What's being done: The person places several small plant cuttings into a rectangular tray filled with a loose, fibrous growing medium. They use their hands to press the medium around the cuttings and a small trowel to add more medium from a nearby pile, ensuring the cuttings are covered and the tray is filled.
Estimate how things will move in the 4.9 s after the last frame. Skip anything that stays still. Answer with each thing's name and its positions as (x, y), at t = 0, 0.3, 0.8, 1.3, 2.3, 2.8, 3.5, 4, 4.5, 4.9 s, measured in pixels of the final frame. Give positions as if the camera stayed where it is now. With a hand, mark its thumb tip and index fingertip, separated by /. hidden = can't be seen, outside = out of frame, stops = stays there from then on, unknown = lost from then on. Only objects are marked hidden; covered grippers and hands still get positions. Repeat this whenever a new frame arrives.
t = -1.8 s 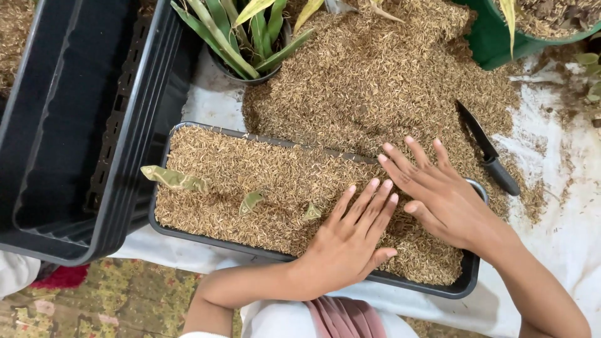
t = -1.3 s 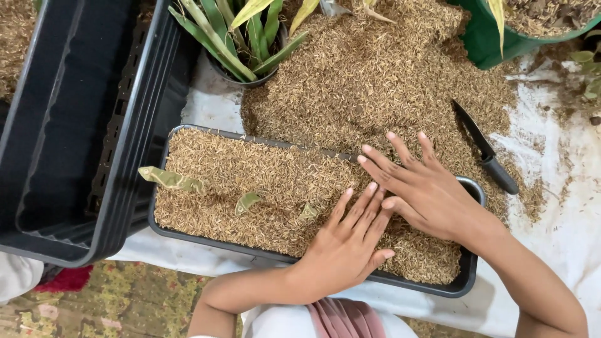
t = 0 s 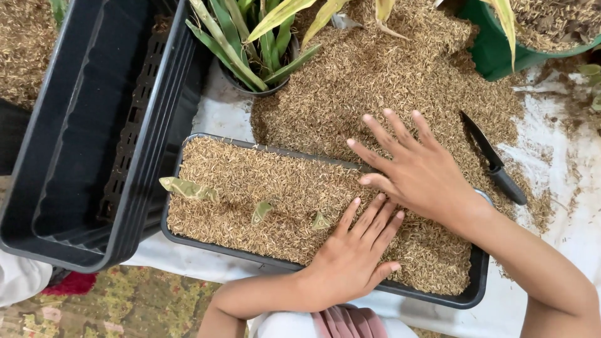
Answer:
left hand: (401, 265)/(400, 212) (402, 266)/(404, 215) (408, 273)/(421, 243) (342, 289)/(370, 273) (361, 277)/(375, 262) (361, 267)/(372, 258) (361, 263)/(371, 252) (360, 262)/(371, 250) stops
right hand: (361, 182)/(348, 140) (413, 202)/(397, 158) (517, 188)/(491, 145) (493, 192)/(463, 159) (378, 272)/(370, 228) (379, 275)/(376, 233) (377, 278)/(366, 229) (384, 278)/(374, 237) (374, 273)/(363, 231) (377, 279)/(370, 232)

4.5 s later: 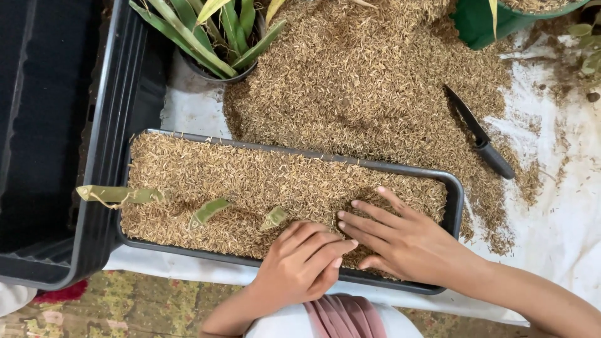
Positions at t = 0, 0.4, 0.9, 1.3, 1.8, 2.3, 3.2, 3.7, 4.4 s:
left hand: (338, 258)/(349, 246) (335, 257)/(349, 246) (328, 262)/(344, 250) (321, 259)/(341, 247) stops
right hand: (356, 267)/(342, 224) (359, 273)/(350, 224) (358, 277)/(347, 224) (354, 269)/(342, 219) (357, 271)/(356, 227) (357, 272)/(350, 223) stops

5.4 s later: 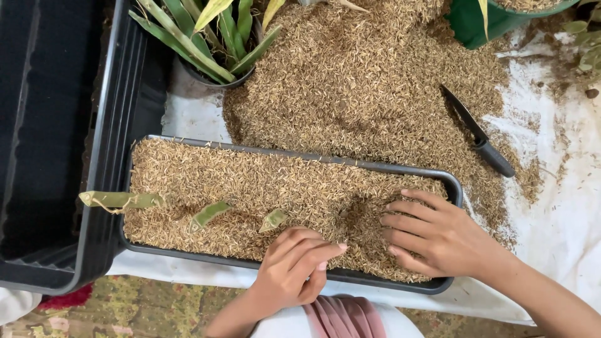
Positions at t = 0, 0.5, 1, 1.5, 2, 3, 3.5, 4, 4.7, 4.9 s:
pale green leaf cutting: (191, 44) (191, 44) (191, 44) (191, 44) (174, 54) (379, 214) (371, 229) (367, 241) (358, 238) (357, 236)
left hand: (324, 260)/(339, 247) (321, 261)/(339, 247) (322, 262)/(340, 248) (316, 268)/(337, 256) (318, 269)/(338, 258) (333, 259)/(345, 240) (376, 247)/(377, 217) (375, 253)/(383, 235) (365, 250)/(376, 229) (364, 247)/(374, 225)
right hand: (389, 250)/(387, 240) (373, 265)/(368, 234) (377, 247)/(390, 244) (245, 97)/(236, 84) (195, 77)/(197, 77) (372, 228)/(367, 214) (364, 244)/(361, 230) (388, 263)/(379, 210) (391, 244)/(372, 209) (385, 247)/(373, 215)

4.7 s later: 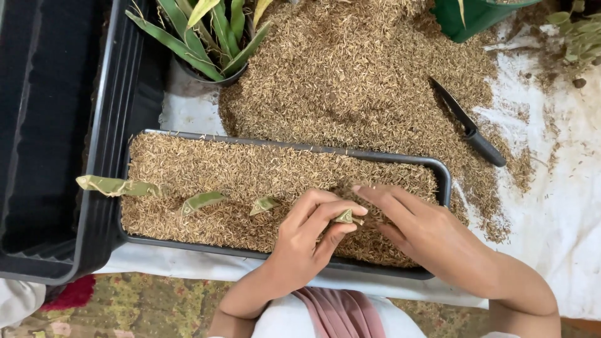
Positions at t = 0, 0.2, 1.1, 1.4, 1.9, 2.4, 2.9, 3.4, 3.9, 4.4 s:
small black garden trowel: (469, 126) (469, 126) (469, 126) (469, 126) (484, 126) (577, 211) (469, 136) (492, 130) (449, 161) (419, 156)
right hand: (380, 227)/(359, 193) (374, 230)/(360, 198) (364, 282)/(343, 245) (460, 159)/(442, 147) (498, 154)/(516, 143) (575, 232)/(593, 227) (464, 145)/(469, 129) (500, 150)/(521, 135) (474, 181)/(477, 157) (447, 170)/(457, 161)

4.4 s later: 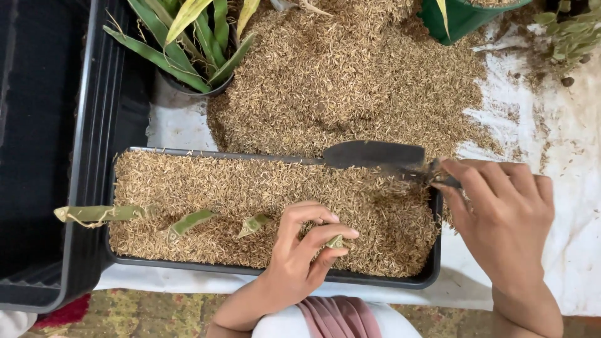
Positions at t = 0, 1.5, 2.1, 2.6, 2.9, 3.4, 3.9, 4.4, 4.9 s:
small black garden trowel: (408, 167) (454, 107) (485, 116) (466, 228) (414, 257) (402, 268) (461, 248) (473, 149) (452, 155)
pale green leaf cutting: (336, 242) (337, 242) (336, 240) (340, 234) (340, 229) (340, 230) (334, 233) stops
left hand: (347, 243)/(349, 230) (348, 248)/(353, 229) (342, 250)/(352, 223) (339, 237)/(350, 215) (337, 237)/(351, 210) (332, 240)/(347, 212) (329, 273)/(319, 226) (332, 304)/(328, 246) (307, 300)/(309, 250)
right hand: (437, 180)/(448, 170) (463, 123)/(474, 112) (501, 138)/(516, 123) (499, 248)/(500, 216) (447, 270)/(437, 239) (446, 284)/(430, 252) (509, 272)/(488, 239) (495, 170)/(506, 162) (453, 212)/(442, 192)

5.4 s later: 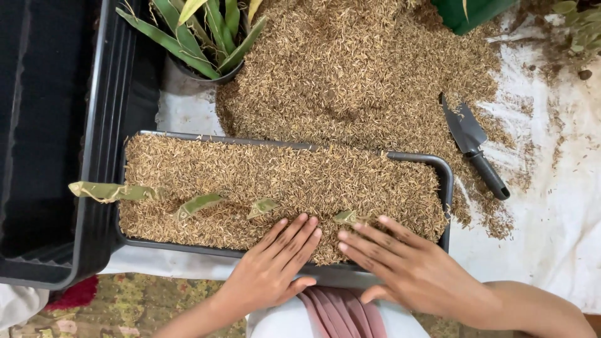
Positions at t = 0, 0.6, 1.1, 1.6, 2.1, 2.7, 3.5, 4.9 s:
left hand: (321, 284)/(318, 233) (347, 262)/(325, 198) (348, 266)/(327, 196) (356, 260)/(327, 184) (354, 264)/(328, 186) (358, 250)/(332, 183) (356, 235)/(335, 179) (354, 312)/(374, 277)
right hand: (356, 301)/(342, 244) (361, 251)/(351, 190) (359, 224)/(330, 160) (361, 218)/(345, 146) (378, 231)/(381, 163) (368, 295)/(362, 221) (415, 229)/(411, 202) (400, 253)/(386, 234)

